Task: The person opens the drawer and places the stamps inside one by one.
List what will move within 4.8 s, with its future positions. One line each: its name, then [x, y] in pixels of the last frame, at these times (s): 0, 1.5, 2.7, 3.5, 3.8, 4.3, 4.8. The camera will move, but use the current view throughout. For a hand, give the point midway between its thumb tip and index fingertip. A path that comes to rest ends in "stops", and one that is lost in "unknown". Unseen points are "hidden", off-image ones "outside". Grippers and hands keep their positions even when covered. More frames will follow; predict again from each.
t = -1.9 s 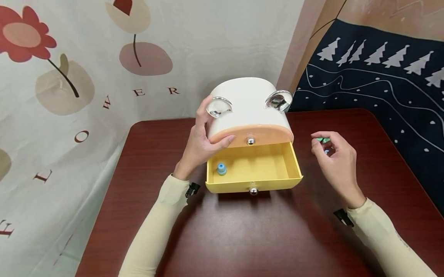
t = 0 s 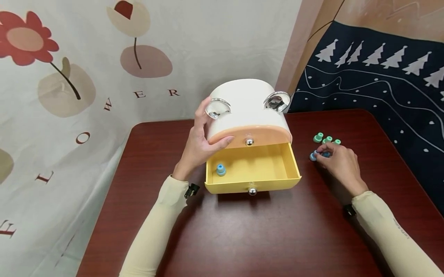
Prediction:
small blue stamp: [314, 156] [289, 150] [241, 168] stops
right hand: [311, 154] [285, 152] [236, 170] [239, 167] [252, 163] [294, 146] [316, 150]

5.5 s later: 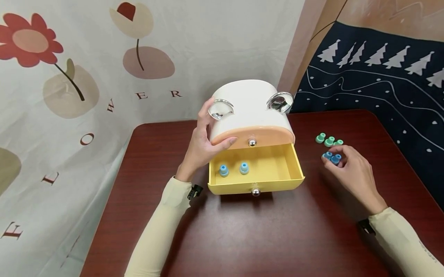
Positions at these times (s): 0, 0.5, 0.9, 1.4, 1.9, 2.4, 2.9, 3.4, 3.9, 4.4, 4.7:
small blue stamp: [327, 156] [326, 157] [325, 157] [322, 159] [323, 159] [322, 155] [313, 150] [297, 152] [277, 158] [266, 164] [263, 166]
right hand: [322, 156] [324, 157] [323, 156] [320, 157] [321, 157] [323, 155] [315, 150] [297, 153] [276, 160] [263, 165] [259, 166]

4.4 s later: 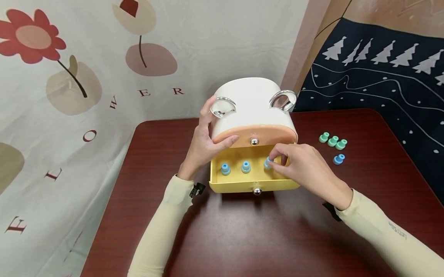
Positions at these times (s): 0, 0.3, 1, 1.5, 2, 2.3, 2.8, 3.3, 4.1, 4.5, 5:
right hand: [265, 165] [262, 165] [262, 165] [278, 154] [303, 150] [312, 152] [324, 158] [333, 160] [335, 160] [332, 160] [329, 162]

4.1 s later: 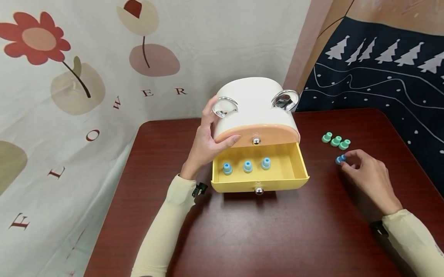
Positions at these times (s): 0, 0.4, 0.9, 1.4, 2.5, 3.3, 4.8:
small blue stamp: [340, 160] [338, 160] [334, 163] [327, 161] [306, 154] [284, 160] [279, 161]
right hand: [338, 160] [335, 160] [332, 162] [326, 161] [307, 155] [282, 160] [280, 177]

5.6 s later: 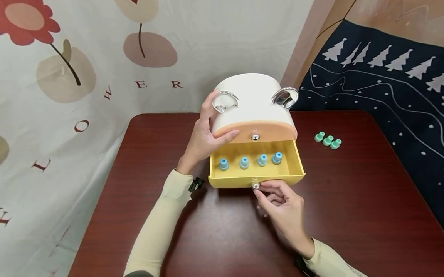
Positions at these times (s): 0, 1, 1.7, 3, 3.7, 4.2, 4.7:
yellow drawer: [256, 168] [253, 152] [252, 149] [257, 149] stops
pale green drawer: hidden [240, 163] [240, 163] [249, 161] [252, 165] [253, 170] [254, 176]
left hand: [222, 113] [222, 113] [223, 115] [233, 127] stops
right hand: [251, 191] [248, 160] [248, 153] [244, 164] [246, 176] [247, 186] [249, 197]

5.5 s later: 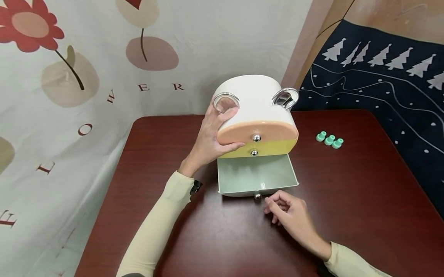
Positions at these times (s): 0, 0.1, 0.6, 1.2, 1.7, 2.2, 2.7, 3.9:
small green stamp: [321, 136] [321, 136] [321, 136] [321, 136] [321, 136] [321, 135] [319, 136] [311, 145]
right hand: [260, 203] [265, 203] [294, 174] [314, 138] [317, 134] [319, 134] [318, 134] [310, 144]

